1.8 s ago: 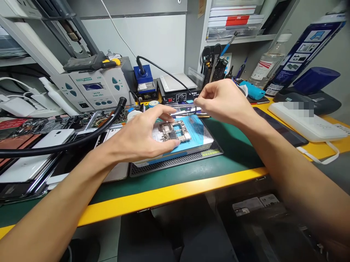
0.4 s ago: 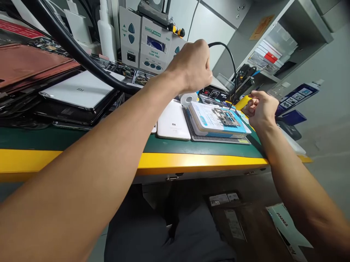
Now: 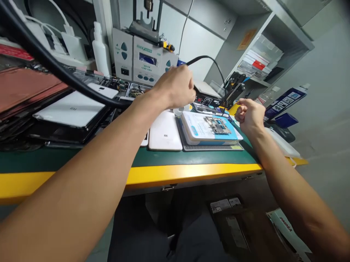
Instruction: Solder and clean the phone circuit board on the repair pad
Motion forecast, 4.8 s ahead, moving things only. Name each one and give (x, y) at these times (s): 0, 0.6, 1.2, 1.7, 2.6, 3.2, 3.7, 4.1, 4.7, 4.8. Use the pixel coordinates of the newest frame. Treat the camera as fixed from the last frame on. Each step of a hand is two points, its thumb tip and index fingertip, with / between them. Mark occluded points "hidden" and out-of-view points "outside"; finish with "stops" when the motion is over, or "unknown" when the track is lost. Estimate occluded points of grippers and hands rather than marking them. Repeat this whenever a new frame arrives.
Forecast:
solder wire spool: (179, 111) (179, 111) (180, 106) (181, 109) (180, 106) (184, 106) stops
gold-handled precision knife: hidden hidden (230, 106) (230, 106) (230, 106) (225, 115) (221, 120) (244, 106) (253, 96) (258, 92)

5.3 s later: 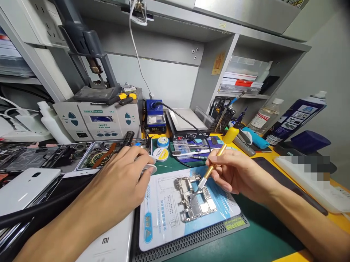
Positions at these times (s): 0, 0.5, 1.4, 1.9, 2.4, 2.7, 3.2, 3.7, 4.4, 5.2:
phone circuit board: (195, 197) (195, 197) (195, 197) (195, 197) (195, 197) (195, 197) (197, 200) (197, 199) (188, 169) (186, 165)
gold-handled precision knife: (211, 168) (209, 169) (209, 170) (209, 170) (211, 168) (212, 167) (213, 166) (219, 163) (243, 146) (273, 146)
left hand: (153, 167)/(155, 166) (155, 168)/(156, 166) (155, 168)/(157, 166) (154, 167)/(157, 162) (174, 209)/(184, 172) (183, 222)/(192, 177) (188, 212)/(196, 175) (191, 212)/(198, 173) (187, 176)/(173, 147) (185, 159)/(182, 154)
right hand: (210, 159)/(210, 164) (210, 160)/(210, 164) (211, 163)/(210, 167) (212, 162)/(210, 167) (212, 162)/(210, 166) (213, 160)/(211, 165) (214, 159)/(213, 164) (220, 157)/(218, 160) (238, 137)/(239, 143) (251, 141)/(235, 153)

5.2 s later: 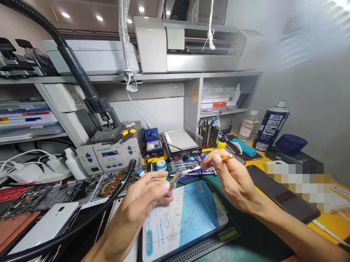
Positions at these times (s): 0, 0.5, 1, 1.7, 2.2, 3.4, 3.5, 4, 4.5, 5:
phone circuit board: (173, 182) (182, 180) (182, 181) (182, 182) (182, 181) (174, 186) (168, 183) (161, 174) (166, 176) (175, 175)
gold-handled precision knife: (219, 161) (212, 185) (213, 190) (215, 194) (215, 195) (220, 196) (224, 196) (221, 208) (219, 211) (215, 225)
left hand: (166, 178)/(171, 174) (176, 182)/(170, 175) (178, 184)/(170, 175) (178, 183)/(170, 178) (177, 182)/(170, 177) (169, 178)/(170, 177) (162, 174)/(168, 177) (149, 169)/(169, 174) (157, 174)/(166, 170) (169, 185)/(166, 168)
right hand: (213, 157)/(207, 167) (191, 183)/(191, 174) (192, 183)/(189, 177) (194, 183)/(187, 178) (194, 183)/(187, 178) (197, 182)/(191, 180) (197, 182)/(192, 180) (194, 194)/(192, 192) (192, 197)/(189, 195) (188, 212)/(184, 211)

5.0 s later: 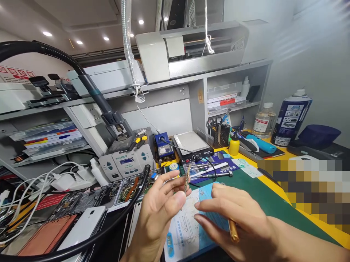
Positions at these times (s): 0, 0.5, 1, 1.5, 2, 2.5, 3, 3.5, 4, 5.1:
phone circuit board: (188, 179) (195, 183) (196, 182) (198, 183) (186, 186) (187, 187) stops
gold-handled precision knife: (232, 229) (226, 217) (229, 223) (233, 232) (239, 214) (230, 215) (229, 216) (230, 218) (232, 218) (235, 215)
left hand: (182, 189)/(178, 172) (195, 198)/(184, 172) (196, 197)/(184, 172) (198, 197)/(186, 173) (178, 190)/(181, 172) (175, 188)/(183, 176) (176, 188)/(184, 175) (176, 189)/(184, 173) (175, 188)/(186, 175) (178, 192)/(186, 176)
right hand: (203, 215)/(200, 214) (203, 220)/(201, 223) (205, 219)/(199, 219) (207, 213)/(201, 222) (213, 203)/(208, 203) (208, 201)/(203, 202) (208, 200)/(204, 204) (207, 201)/(205, 205) (210, 199)/(206, 203) (210, 201)/(207, 202)

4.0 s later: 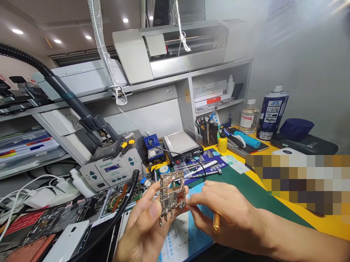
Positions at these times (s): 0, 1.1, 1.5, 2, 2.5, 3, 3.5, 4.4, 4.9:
phone circuit board: (172, 193) (173, 194) (184, 197) (186, 197) (183, 202) (180, 206) (178, 212) stops
gold-handled precision knife: (217, 221) (219, 218) (226, 218) (223, 223) (231, 211) (221, 167) (206, 170) (195, 188) (195, 189)
left hand: (155, 198)/(169, 180) (158, 201)/(170, 181) (177, 212)/(176, 181) (180, 212)/(176, 182) unknown
right hand: (195, 203)/(190, 208) (196, 205)/(192, 207) (195, 200)/(192, 199) (197, 202)/(191, 206) (203, 198)/(199, 196) (220, 144)/(211, 166) (199, 169)/(205, 174) (187, 191)/(194, 205) (185, 193)/(193, 205)

